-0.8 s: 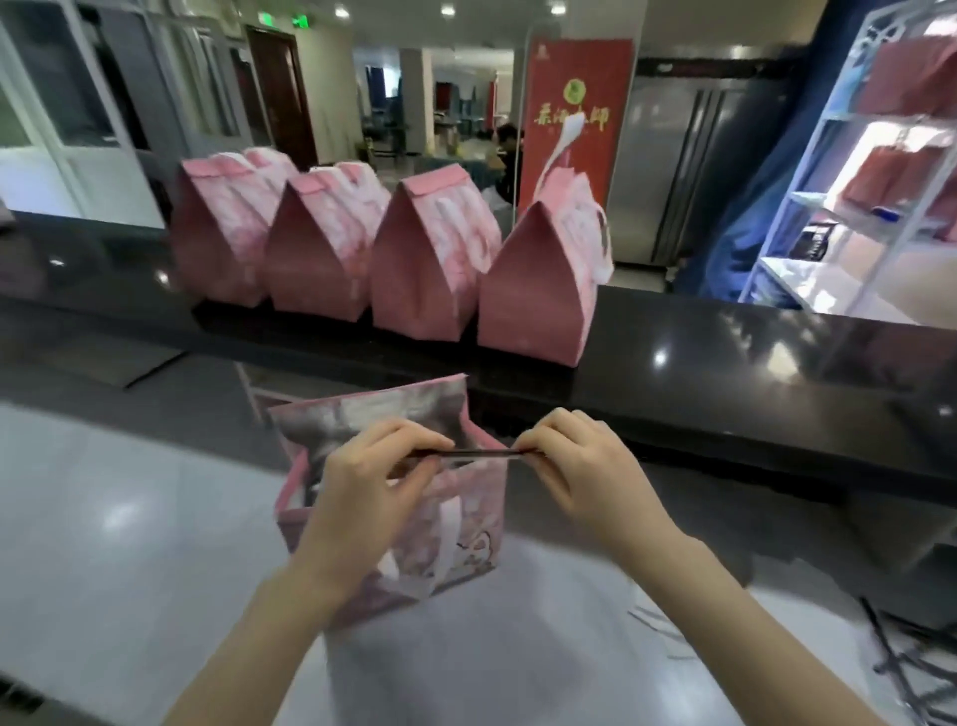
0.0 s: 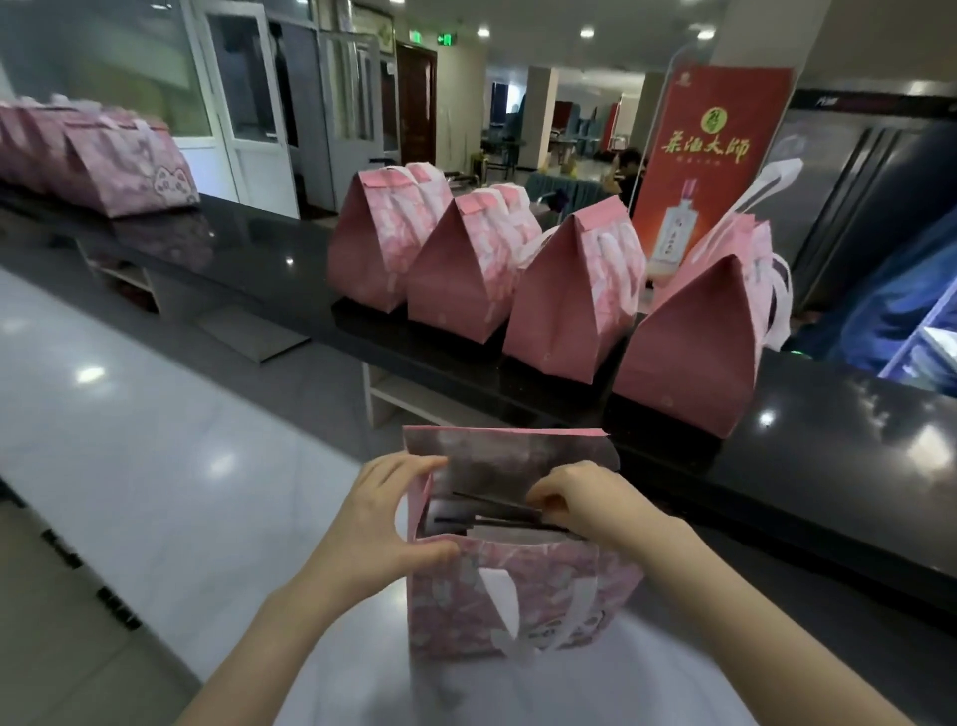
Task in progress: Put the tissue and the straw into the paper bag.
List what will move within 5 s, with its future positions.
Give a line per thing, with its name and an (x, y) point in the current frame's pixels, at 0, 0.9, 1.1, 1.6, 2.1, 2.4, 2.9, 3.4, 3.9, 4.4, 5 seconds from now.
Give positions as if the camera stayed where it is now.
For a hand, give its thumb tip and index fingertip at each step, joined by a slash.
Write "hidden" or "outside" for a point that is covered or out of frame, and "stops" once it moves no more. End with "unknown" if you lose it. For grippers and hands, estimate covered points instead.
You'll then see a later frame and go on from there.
pink patterned bag with white handles: (511, 561) (487, 522) (476, 517) (473, 523) (476, 529) (477, 532) (476, 531) (476, 536) (453, 520) (426, 511) (370, 541)
left hand: (461, 549)/(450, 461) (436, 468)/(458, 404) (437, 451)/(449, 430) (426, 450)/(436, 446) (422, 459)/(438, 446) (442, 458)/(441, 448) (457, 451)/(464, 445) (488, 463)/(481, 459) (465, 461)/(457, 458) (382, 473)/(368, 469) (341, 547)/(320, 552)
right hand: (548, 508)/(527, 500) (547, 493)/(556, 422) (550, 482)/(556, 449) (558, 503)/(563, 481) (590, 506)/(577, 488) (566, 500)/(571, 491) (564, 492)/(554, 475) (525, 476)/(519, 474) (469, 449)/(470, 448) (515, 449)/(517, 442) (391, 598)/(423, 552)

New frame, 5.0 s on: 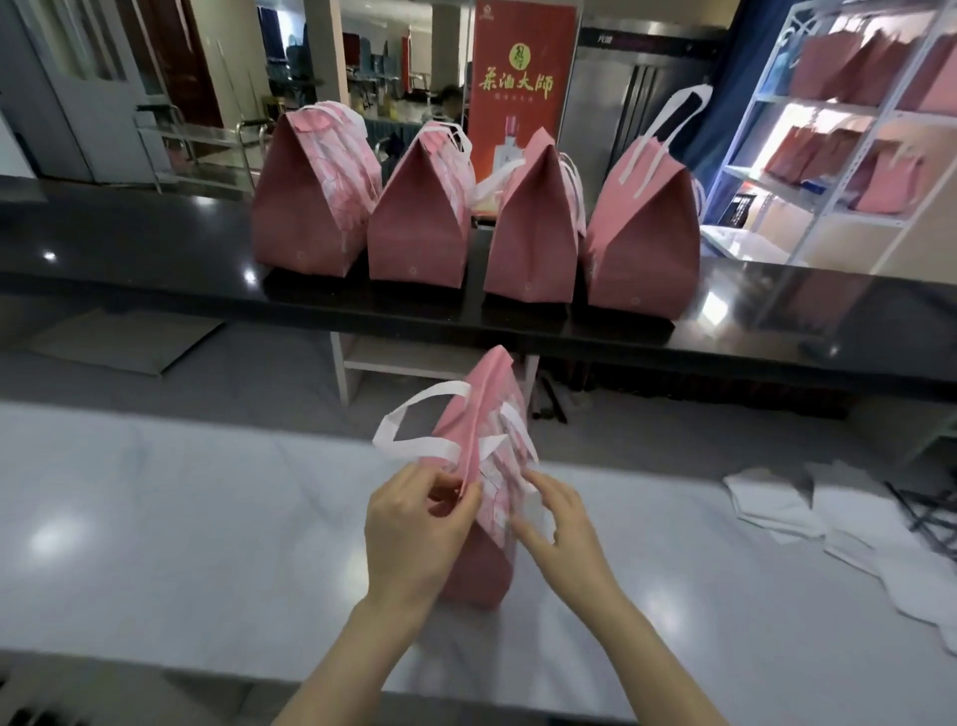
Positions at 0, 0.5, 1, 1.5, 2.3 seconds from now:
pink patterned bag with white handles: (484, 476) (451, 511) (169, 433) outside (141, 187)
left hand: (477, 486)/(462, 496) (415, 617)/(396, 519) (122, 537)/(76, 449) outside (119, 227)/(83, 167)
right hand: (513, 518)/(520, 472) (467, 615)/(502, 510) (209, 540)/(247, 431) outside/(16, 233) (181, 251)/(185, 179)

